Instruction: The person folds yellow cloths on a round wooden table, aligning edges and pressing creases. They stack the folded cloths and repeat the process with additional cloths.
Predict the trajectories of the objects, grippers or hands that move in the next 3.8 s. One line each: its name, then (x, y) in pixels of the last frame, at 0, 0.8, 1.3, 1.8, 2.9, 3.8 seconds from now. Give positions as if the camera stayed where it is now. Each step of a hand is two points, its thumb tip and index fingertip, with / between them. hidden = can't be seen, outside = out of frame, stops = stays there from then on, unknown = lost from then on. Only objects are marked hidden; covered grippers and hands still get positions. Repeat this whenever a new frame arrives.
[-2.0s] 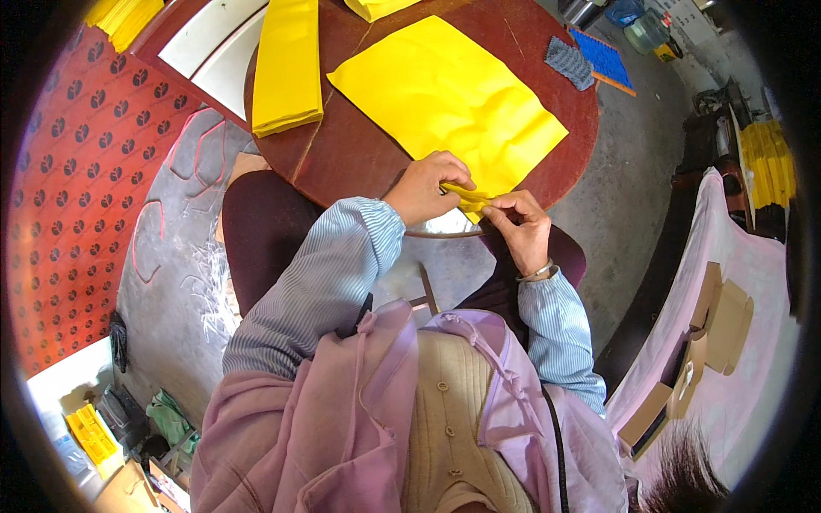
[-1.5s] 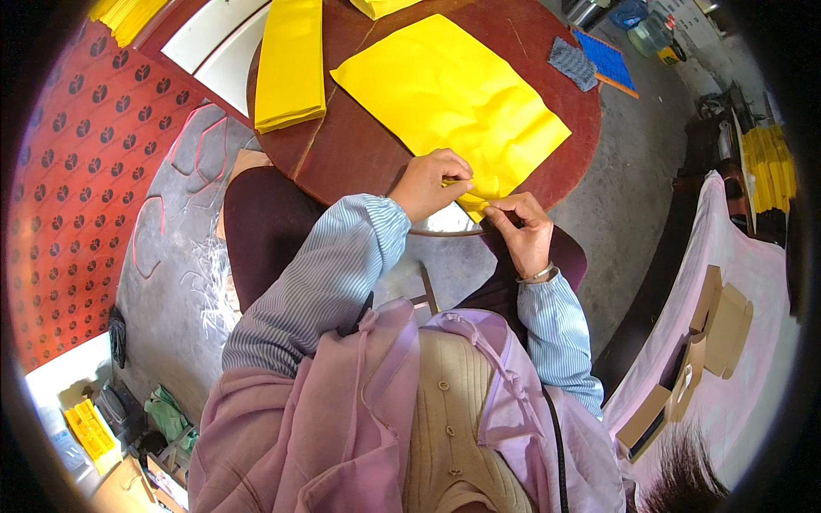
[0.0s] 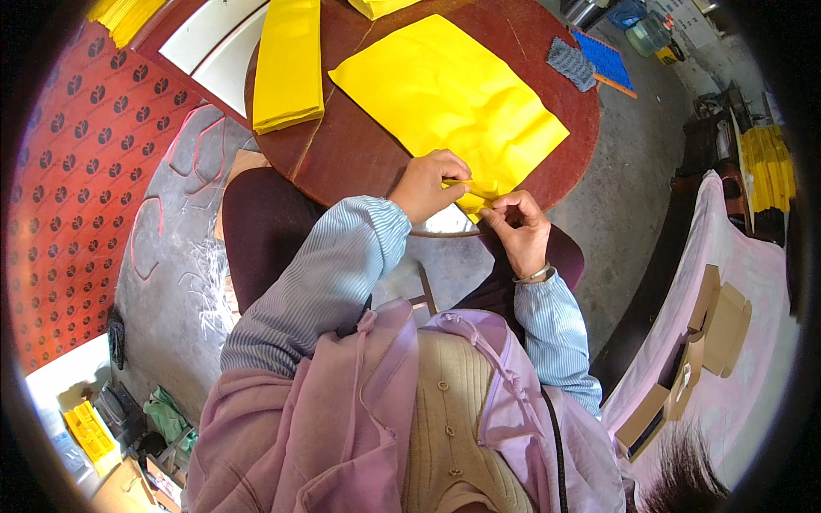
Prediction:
yellow cloth: (449, 108) (449, 107) (455, 110) (461, 128) (459, 137) (460, 136)
flat stack of yellow cloths: (449, 108) (449, 108) (455, 110) (463, 127) (448, 168) (448, 168)
left hand: (462, 190)/(462, 182) (457, 197)/(463, 185) (479, 201)/(477, 193) (475, 174)/(483, 163) (363, 109)/(345, 79) (387, 117)/(398, 98)
right hand: (485, 210)/(490, 205) (485, 210)/(492, 201) (505, 212)/(505, 191) (526, 222)/(524, 208) (545, 175)/(550, 176) (539, 174)/(548, 155)

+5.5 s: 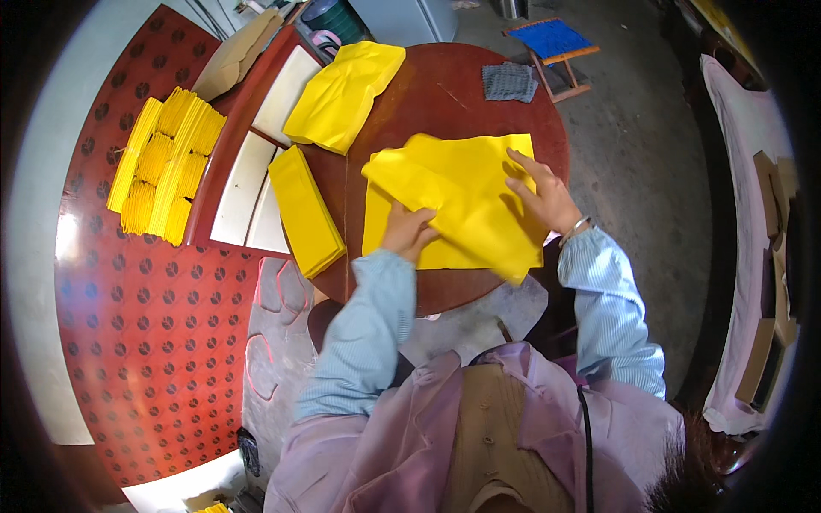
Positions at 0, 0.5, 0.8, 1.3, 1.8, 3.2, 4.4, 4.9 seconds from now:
yellow cloth: (459, 199) (451, 208) (463, 218) (452, 223) (446, 211) (444, 208) (449, 209) (444, 199)
left hand: (436, 205)/(424, 184) (422, 189)/(450, 169) (440, 202)/(458, 180) (426, 237)/(436, 220) (375, 248)/(384, 238) (387, 245)/(346, 220) (443, 221)/(415, 192) (442, 209)/(413, 182)
right hand: (507, 186)/(510, 153) (513, 200)/(509, 175) (526, 213)/(536, 173) (541, 213)/(532, 205) (539, 192)/(538, 183) (534, 180)/(538, 156) (528, 184)/(529, 161) (476, 197)/(473, 164)

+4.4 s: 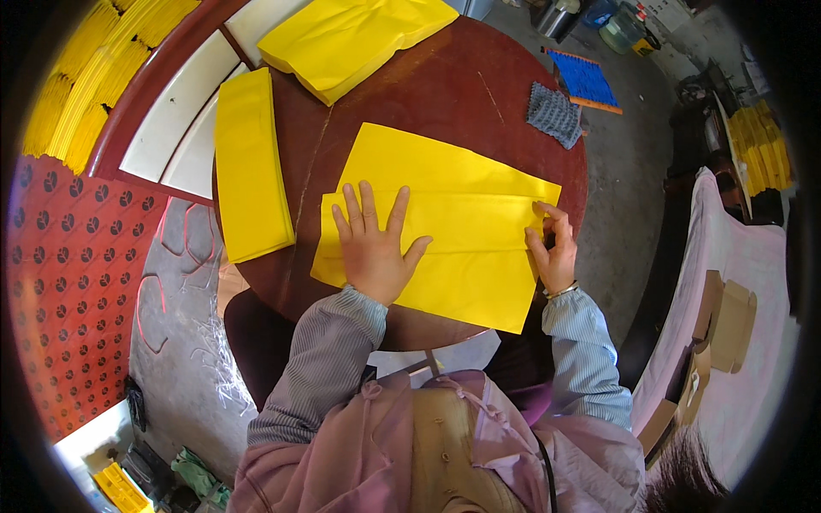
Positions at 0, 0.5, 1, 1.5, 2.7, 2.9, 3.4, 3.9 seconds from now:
yellow cloth: (434, 223) (432, 210) (435, 203) (433, 206) (437, 208) stops
left hand: (423, 236)/(403, 190) (426, 221)/(403, 174) (420, 215)/(416, 179) (395, 222)/(383, 225) (371, 231)/(381, 223) (371, 236)/(384, 226) (360, 240)/(366, 225) (367, 230)/(366, 210)
right hand: (528, 230)/(540, 208) (469, 222)/(482, 184) (451, 218)/(447, 195) (458, 226)/(465, 222) (460, 235)/(456, 226) (433, 234)/(416, 216) (436, 244)/(436, 232) (490, 238)/(495, 234)

